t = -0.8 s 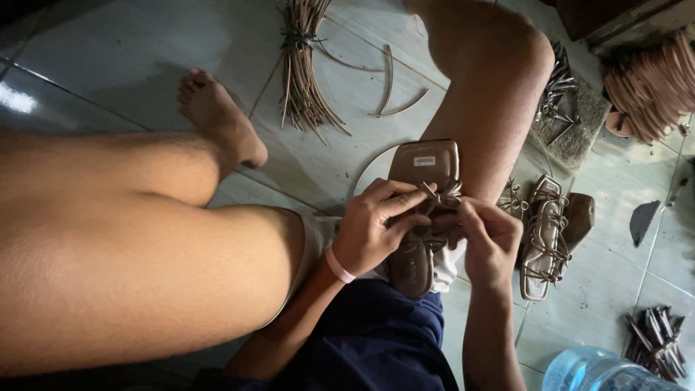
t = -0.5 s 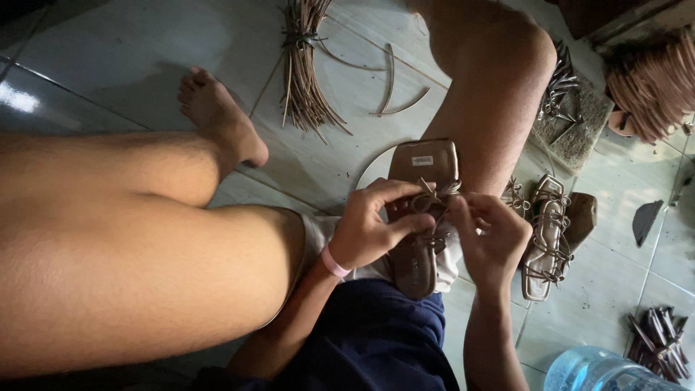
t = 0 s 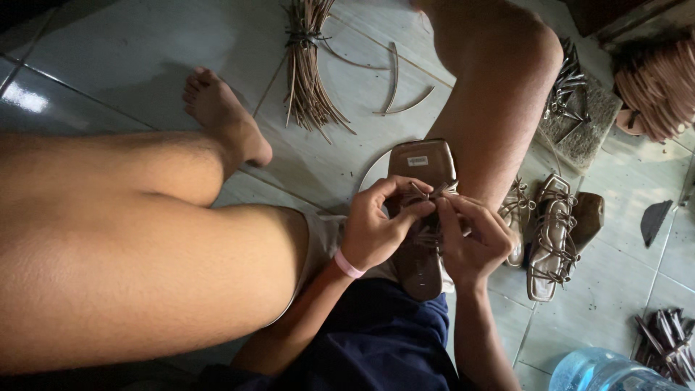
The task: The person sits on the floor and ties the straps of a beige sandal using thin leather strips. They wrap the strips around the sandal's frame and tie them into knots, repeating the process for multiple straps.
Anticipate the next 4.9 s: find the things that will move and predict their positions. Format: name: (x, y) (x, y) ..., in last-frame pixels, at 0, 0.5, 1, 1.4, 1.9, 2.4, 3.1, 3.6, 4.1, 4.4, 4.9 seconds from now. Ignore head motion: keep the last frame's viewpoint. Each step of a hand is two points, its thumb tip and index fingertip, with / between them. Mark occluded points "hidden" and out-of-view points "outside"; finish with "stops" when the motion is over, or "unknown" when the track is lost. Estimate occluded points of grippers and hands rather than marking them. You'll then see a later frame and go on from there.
beige sandal with tied bows: (421, 218) (418, 218) (425, 220) (424, 223) (423, 224) (430, 233) (427, 233) (427, 232) (424, 231) (416, 228) (417, 229)
left hand: (430, 207)/(429, 191) (428, 205)/(426, 190) (423, 205)/(436, 185) (425, 204)/(435, 186) (412, 195)/(425, 174) (446, 228)/(441, 175) (437, 220)/(429, 185) (433, 219)/(419, 188) (431, 225)/(419, 180) (411, 222)/(411, 171) (421, 216)/(417, 172)
right hand: (444, 198)/(450, 195) (447, 197)/(450, 194) (466, 197)/(461, 181) (451, 194)/(448, 179) (475, 213)/(471, 197) (467, 225)/(469, 194) (457, 208)/(450, 196) (457, 204)/(456, 195) (458, 207)/(469, 199) (454, 207)/(462, 198) (451, 200)/(448, 186)

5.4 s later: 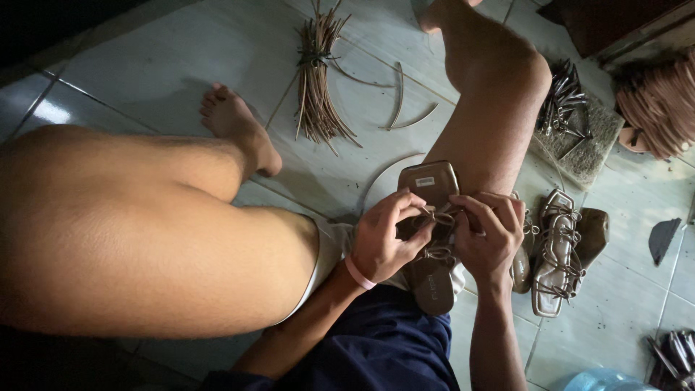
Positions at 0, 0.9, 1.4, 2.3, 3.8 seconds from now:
beige sandal with tied bows: (430, 237) (436, 241) (449, 249) (464, 253) (438, 270)
left hand: (431, 224)/(415, 192) (420, 233)/(411, 190) (435, 236)/(429, 207) (424, 150)/(418, 134) (415, 162)/(441, 191)
right hand: (463, 211)/(458, 197) (472, 229)/(475, 218) (465, 277)/(472, 260) (444, 280)/(460, 282) (458, 246)/(474, 227)

